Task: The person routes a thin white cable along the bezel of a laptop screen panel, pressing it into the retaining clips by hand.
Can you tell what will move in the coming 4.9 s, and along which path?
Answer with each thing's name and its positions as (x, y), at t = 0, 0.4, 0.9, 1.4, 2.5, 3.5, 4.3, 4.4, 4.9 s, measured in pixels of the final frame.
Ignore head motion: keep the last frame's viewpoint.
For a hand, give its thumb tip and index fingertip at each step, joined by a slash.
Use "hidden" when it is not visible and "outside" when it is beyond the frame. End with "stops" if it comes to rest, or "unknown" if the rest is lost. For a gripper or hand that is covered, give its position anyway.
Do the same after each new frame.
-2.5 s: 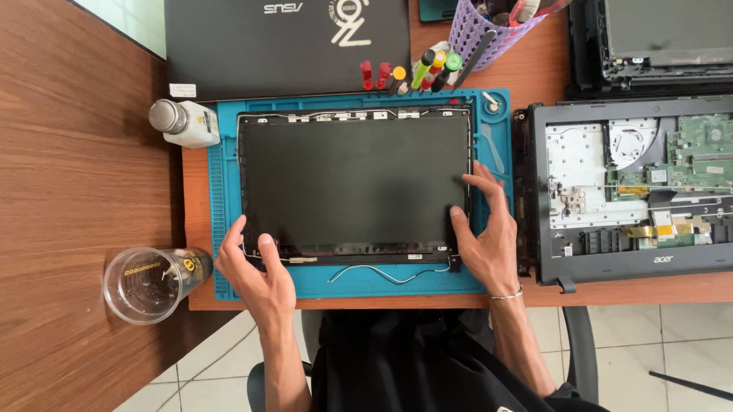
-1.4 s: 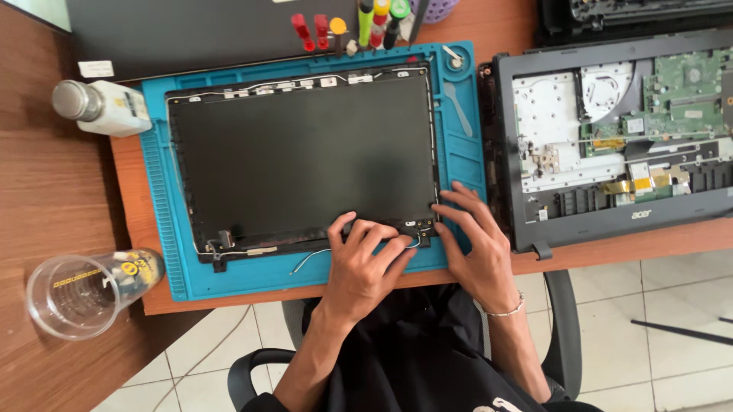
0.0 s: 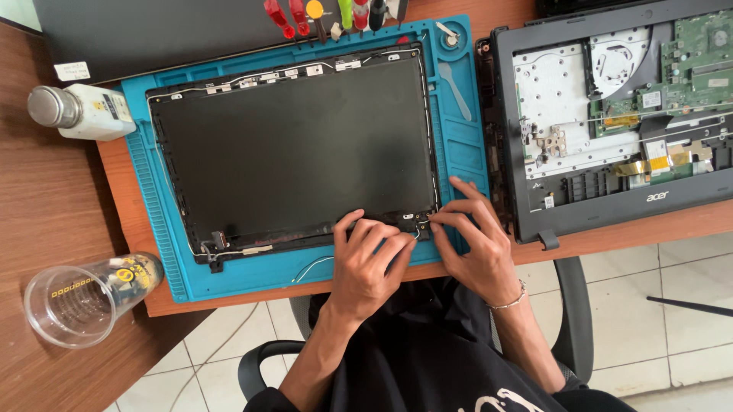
left hand: (413, 242)/(409, 239) (417, 233)/(413, 232) (421, 223)/(417, 221) (419, 222)/(415, 220) (419, 224)/(413, 221) (426, 222)/(420, 221) (403, 228)/(399, 226) (404, 230)/(399, 226) (414, 232)/(409, 228)

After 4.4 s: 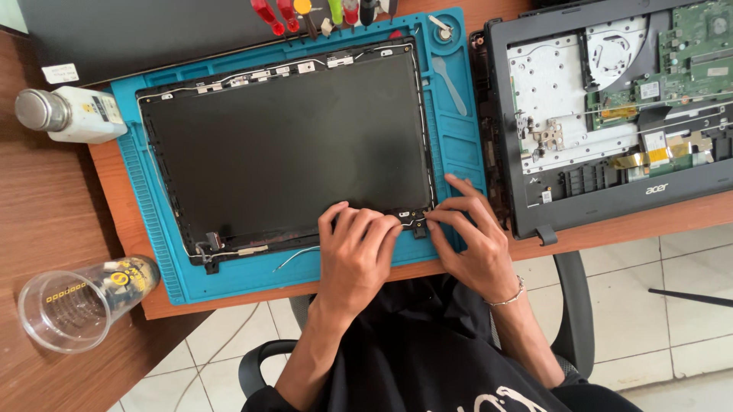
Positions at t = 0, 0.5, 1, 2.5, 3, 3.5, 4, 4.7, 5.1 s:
thin white cable: (412, 222) (417, 218) (418, 219) (426, 213) (428, 211) stops
left hand: (399, 227)/(394, 223) (409, 228)/(404, 225) (409, 225)/(406, 223) (422, 212)/(416, 207) (421, 208)/(416, 205) (416, 208)/(422, 204) (417, 209)/(418, 208) (422, 207)/(420, 205) (425, 212)/(417, 212)
right hand: (433, 222)/(430, 214) (438, 220)/(433, 214) (444, 217)/(437, 212) (449, 216)/(439, 211) stops

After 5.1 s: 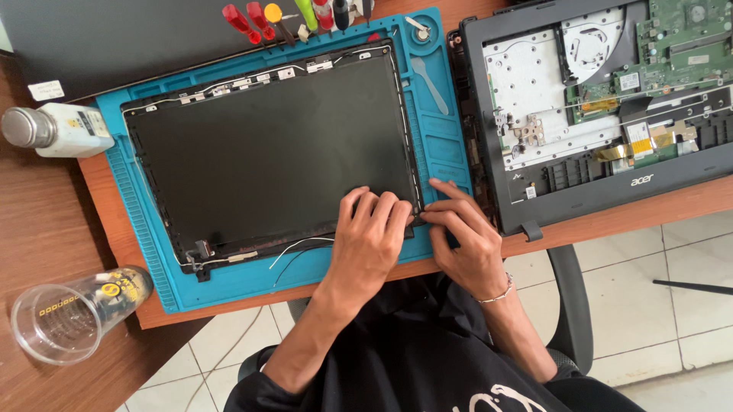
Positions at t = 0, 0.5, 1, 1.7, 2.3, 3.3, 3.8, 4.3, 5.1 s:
thin white cable: (418, 208) (418, 209) (418, 208) (416, 209) (412, 205) (407, 197) (404, 191) (398, 186) (405, 171)
left hand: (411, 212)/(403, 212) (409, 206)/(405, 207) (413, 210)/(408, 204) (413, 224)/(405, 222) (406, 226)/(399, 226) (393, 226)/(387, 227) (388, 230)/(384, 228) (387, 231)/(381, 230) (373, 178)/(369, 161)
right hand: (438, 218)/(426, 214) (436, 218)/(426, 216) (437, 218)/(427, 217) (437, 217)/(426, 212) (434, 220)/(419, 201) (424, 216)/(422, 185) (413, 183)/(413, 165) (405, 164)/(409, 145) (402, 148)/(400, 131)

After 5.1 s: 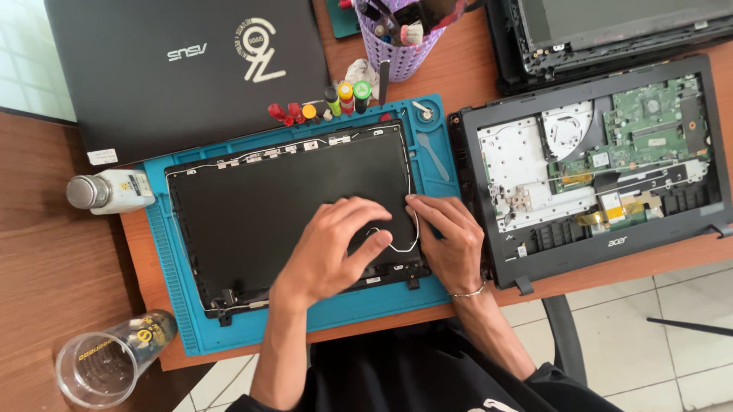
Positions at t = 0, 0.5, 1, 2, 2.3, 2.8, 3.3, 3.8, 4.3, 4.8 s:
thin white cable: (416, 229) (422, 229) (421, 225) (417, 220) (415, 221) (405, 218) (399, 204) (410, 204) (418, 212) (419, 213)
left hand: (391, 237)/(386, 221) (398, 190)/(402, 176) (406, 182)/(409, 176) (388, 171)/(398, 165) (389, 170)/(397, 164) (389, 179)/(391, 174) (378, 191)/(380, 187) (339, 166)/(341, 160) (337, 162)/(339, 156) (337, 162)/(338, 154)
right hand: (412, 207)/(411, 195) (412, 211)/(412, 196) (414, 209)/(416, 199) (411, 209)/(413, 201) (411, 208)/(413, 187) (403, 160)/(403, 131) (401, 143)/(393, 130) (385, 135)/(387, 127) (387, 136)/(392, 134) (386, 137)/(389, 135)

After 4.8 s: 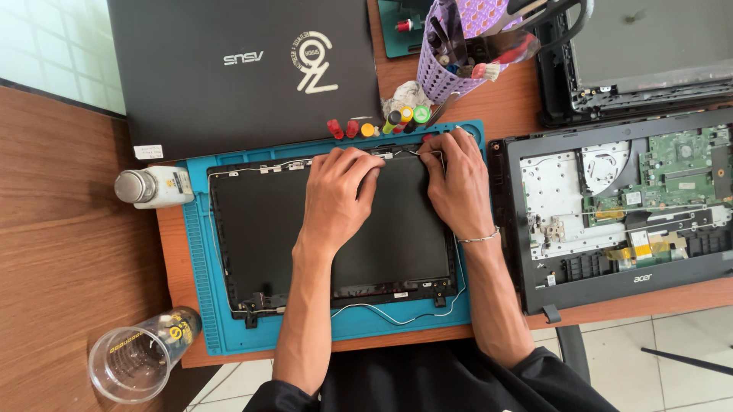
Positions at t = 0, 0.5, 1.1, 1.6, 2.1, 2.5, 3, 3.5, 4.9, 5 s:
thin white cable: (452, 229) (450, 231) (448, 239) (403, 160) (396, 164) (391, 164) (386, 171) stops
left hand: (376, 172)/(380, 164) (374, 170)/(378, 163) (357, 162)/(358, 159) (344, 161)/(346, 158) (344, 161)/(346, 160) (345, 163)/(345, 160) (343, 162)/(343, 160) (342, 161)/(342, 160) (330, 167)/(329, 165) (327, 168)/(326, 167)
right hand: (426, 152)/(429, 150) (422, 156)/(426, 155) (414, 159)/(418, 154) (415, 157)/(421, 157) (406, 167)/(411, 158) (399, 164)/(401, 157) (397, 172)/(399, 167) (392, 176)/(394, 170) (398, 171)/(403, 166) (399, 171)/(404, 166)

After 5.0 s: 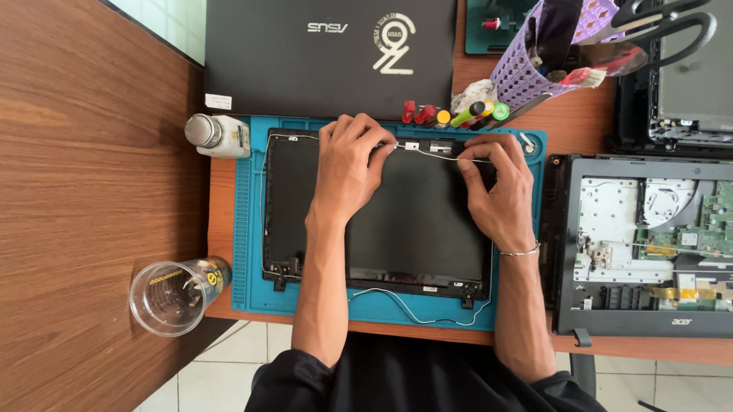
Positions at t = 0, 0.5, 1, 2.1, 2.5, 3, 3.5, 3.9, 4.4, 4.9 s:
thin white cable: (451, 159) (449, 159) (425, 160) (457, 160) (459, 161) (458, 159) (469, 163) (444, 169) (490, 172) (479, 195)
left hand: (389, 146)/(389, 144) (380, 145)/(379, 138) (338, 131)/(343, 130) (332, 130)/(338, 129) (331, 130)/(337, 128) (331, 129)/(337, 128) (332, 130)/(338, 129) (335, 130)/(339, 129) (339, 133)/(344, 132) (385, 162)/(386, 157)
right hand: (461, 161)/(468, 156) (460, 159)/(466, 156) (413, 165)/(424, 154) (382, 147)/(385, 145) (380, 148)/(384, 144) (382, 144)/(384, 143) (393, 155)/(397, 151) (451, 174)/(457, 172) (493, 180)/(501, 173) (479, 199)/(484, 202)

